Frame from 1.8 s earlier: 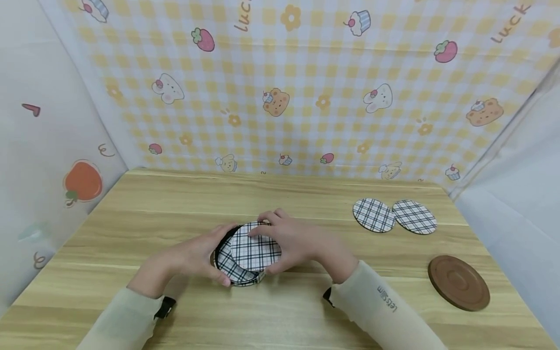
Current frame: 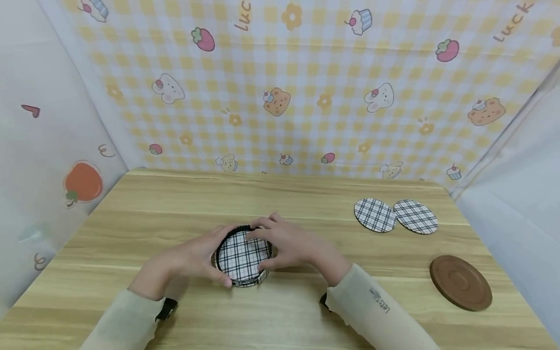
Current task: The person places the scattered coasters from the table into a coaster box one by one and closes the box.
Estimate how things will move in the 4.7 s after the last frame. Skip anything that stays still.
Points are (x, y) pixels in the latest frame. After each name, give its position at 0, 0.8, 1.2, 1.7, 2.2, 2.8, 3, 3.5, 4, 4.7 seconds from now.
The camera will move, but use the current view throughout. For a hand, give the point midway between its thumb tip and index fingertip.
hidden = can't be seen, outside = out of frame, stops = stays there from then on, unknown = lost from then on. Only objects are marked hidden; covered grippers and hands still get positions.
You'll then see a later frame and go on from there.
right hand: (248, 254) (323, 232) (351, 218) (368, 213) (371, 221) (369, 220) (368, 220) (368, 223) (373, 226) (374, 232)

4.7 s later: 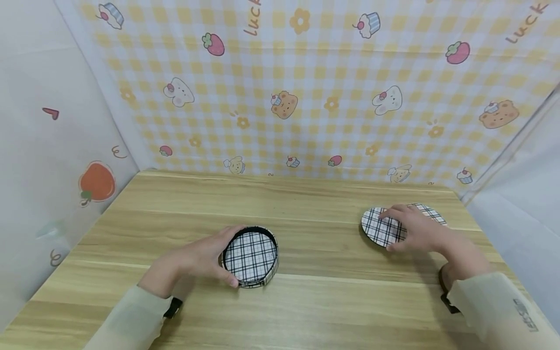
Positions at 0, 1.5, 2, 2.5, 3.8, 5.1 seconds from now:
black-and-white plaid round coaster: (384, 227) (335, 230) (312, 236) (287, 240) (250, 253) (250, 255)
right hand: (381, 235) (333, 238) (310, 245) (286, 250) (248, 261) (282, 244)

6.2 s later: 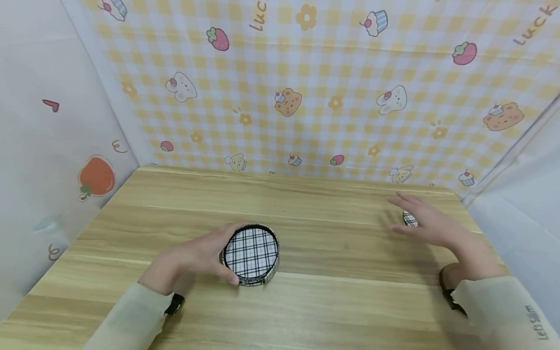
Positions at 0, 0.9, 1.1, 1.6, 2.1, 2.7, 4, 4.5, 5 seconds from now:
black-and-white plaid round coaster: (413, 220) (421, 221) (421, 220) (420, 219) (416, 219) (414, 222) (411, 223) (397, 223) (378, 221)
right hand: (386, 215) (410, 223) (410, 223) (412, 223) (406, 221) (405, 223) (398, 226) (385, 229) (366, 228)

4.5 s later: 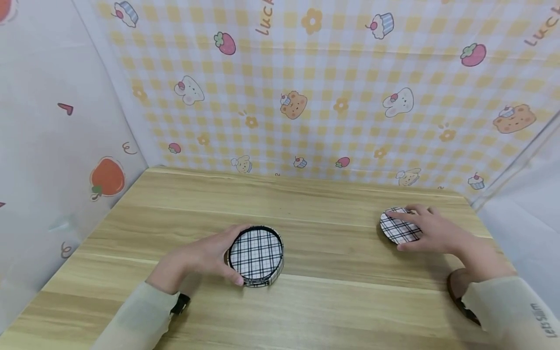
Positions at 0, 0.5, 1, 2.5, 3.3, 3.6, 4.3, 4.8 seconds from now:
black-and-white plaid round coaster: (402, 226) (382, 224) (360, 226) (274, 247) (252, 254) stops
right hand: (390, 232) (371, 231) (349, 233) (264, 258) (243, 265) (242, 266) (249, 260) (290, 248)

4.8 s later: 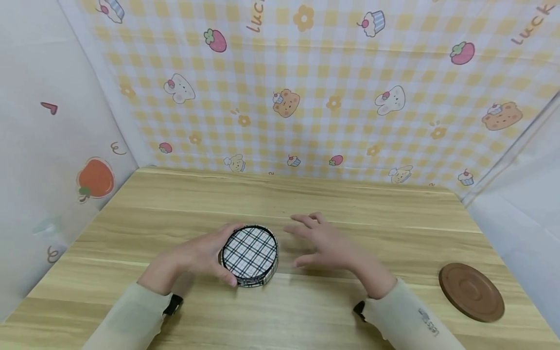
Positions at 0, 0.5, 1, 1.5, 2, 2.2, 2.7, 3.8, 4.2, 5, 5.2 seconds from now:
round brown wooden lid: (472, 292) (472, 292) (472, 292) (472, 292) (473, 297) (471, 295) (466, 295) (417, 272) (387, 260) (317, 246) (303, 245)
right hand: (284, 247) (345, 240) (408, 251) (439, 270) (448, 284) (449, 284) (445, 285) (393, 263) (368, 254) (305, 244) (291, 245)

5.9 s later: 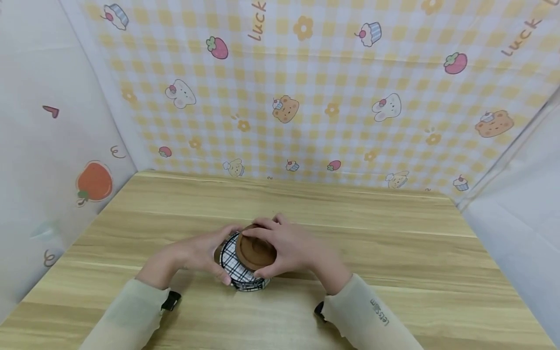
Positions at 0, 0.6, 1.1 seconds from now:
round brown wooden lid: (257, 249) (247, 253) (247, 254)
right hand: (244, 256) (231, 261) (230, 264)

